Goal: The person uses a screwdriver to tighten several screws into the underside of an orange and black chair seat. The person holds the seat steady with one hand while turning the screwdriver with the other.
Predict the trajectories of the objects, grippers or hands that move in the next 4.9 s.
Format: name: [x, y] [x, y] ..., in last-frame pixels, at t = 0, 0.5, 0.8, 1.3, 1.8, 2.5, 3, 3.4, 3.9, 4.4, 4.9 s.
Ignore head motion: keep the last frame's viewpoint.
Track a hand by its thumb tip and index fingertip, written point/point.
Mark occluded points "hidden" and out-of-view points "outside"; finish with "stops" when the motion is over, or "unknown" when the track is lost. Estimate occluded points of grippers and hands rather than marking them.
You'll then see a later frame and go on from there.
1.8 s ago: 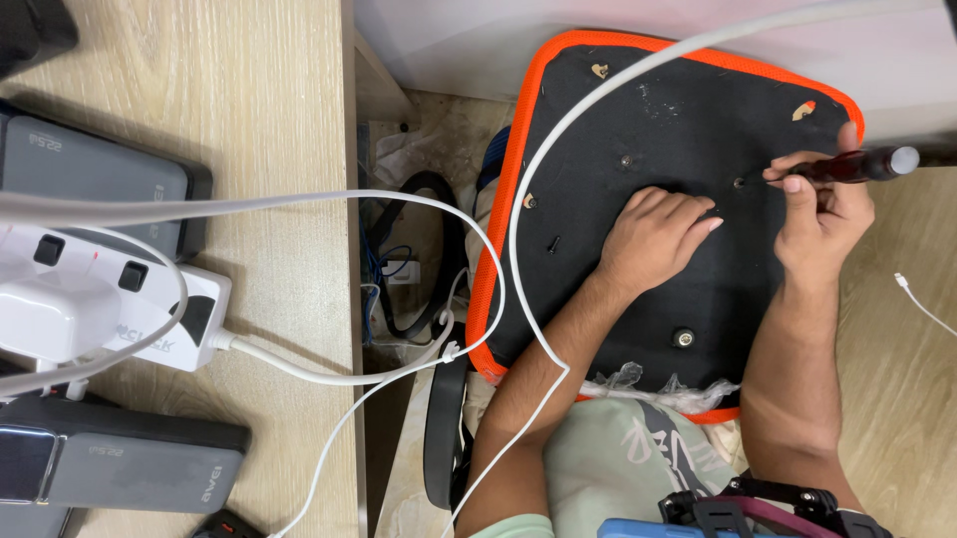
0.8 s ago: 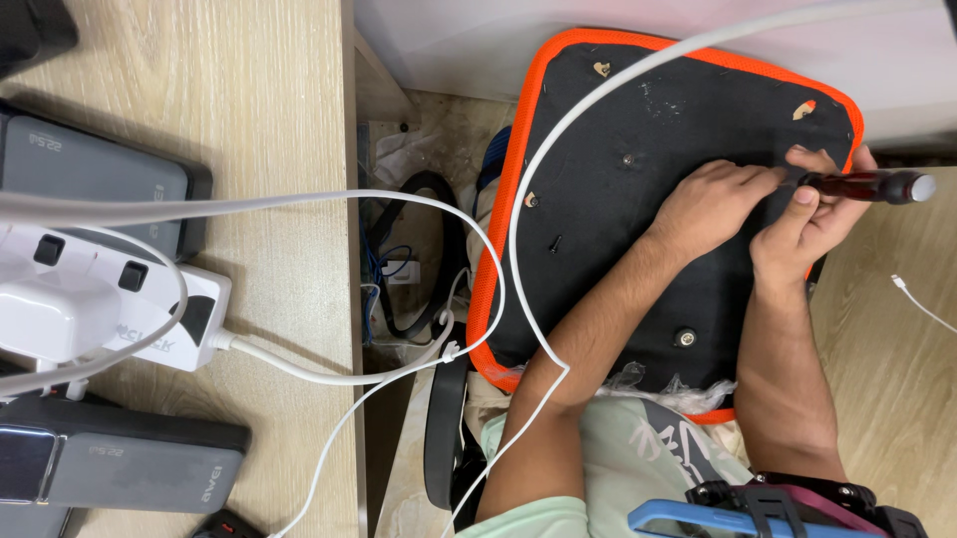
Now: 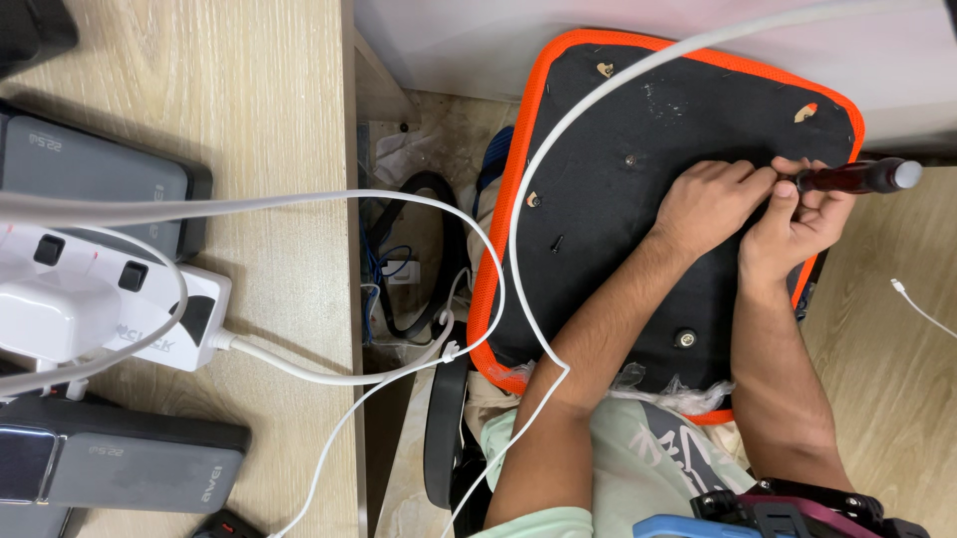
right hand: [791, 177]/[817, 162] [794, 180]/[824, 165] [795, 188]/[822, 163] [799, 192]/[810, 165] [783, 177]/[781, 170] [767, 175]/[763, 166] [771, 173]/[770, 168] [772, 174]/[770, 172] [772, 176]/[777, 169] stops

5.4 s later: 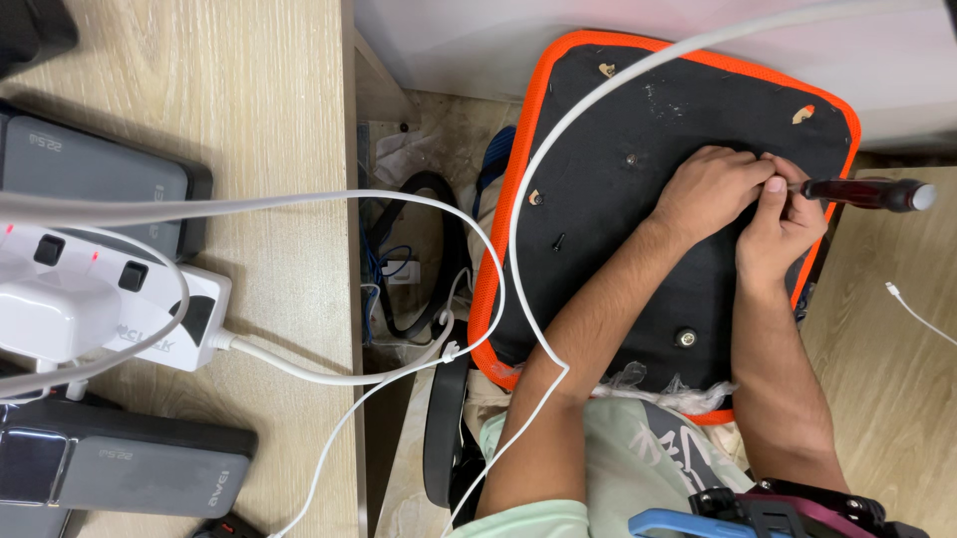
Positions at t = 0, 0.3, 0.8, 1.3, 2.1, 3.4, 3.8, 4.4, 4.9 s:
screwdriver with dark red handle: [848, 191] [844, 189] [842, 189] [847, 184] [843, 181] [843, 181] [837, 187] [834, 172] [847, 189]
left hand: [762, 181]/[762, 176] [758, 187]/[757, 178] [745, 188]/[756, 179] [743, 191]/[755, 181] [740, 187]/[749, 174] [741, 188]/[755, 178] [741, 186]/[751, 179] [740, 183]/[748, 175] [748, 188]/[755, 175]

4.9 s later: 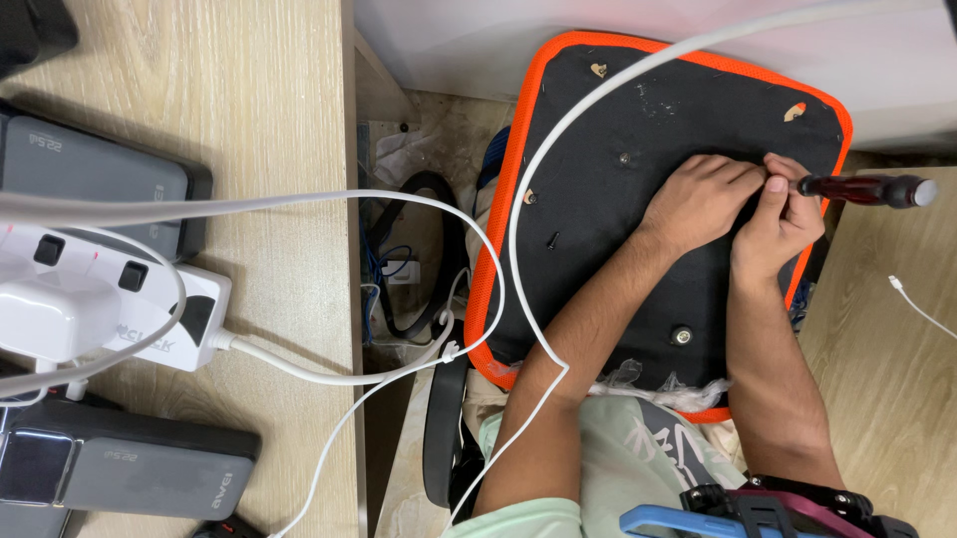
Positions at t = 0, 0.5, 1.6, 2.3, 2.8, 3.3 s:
screwdriver with dark red handle: [848, 188] [851, 184] [835, 192] [858, 165] [808, 169] [819, 156]
right hand: [776, 173]/[768, 165] [778, 173]/[779, 148] [767, 169]/[769, 170] [774, 165]/[769, 169] [760, 167]/[767, 167] [765, 163]/[787, 156]

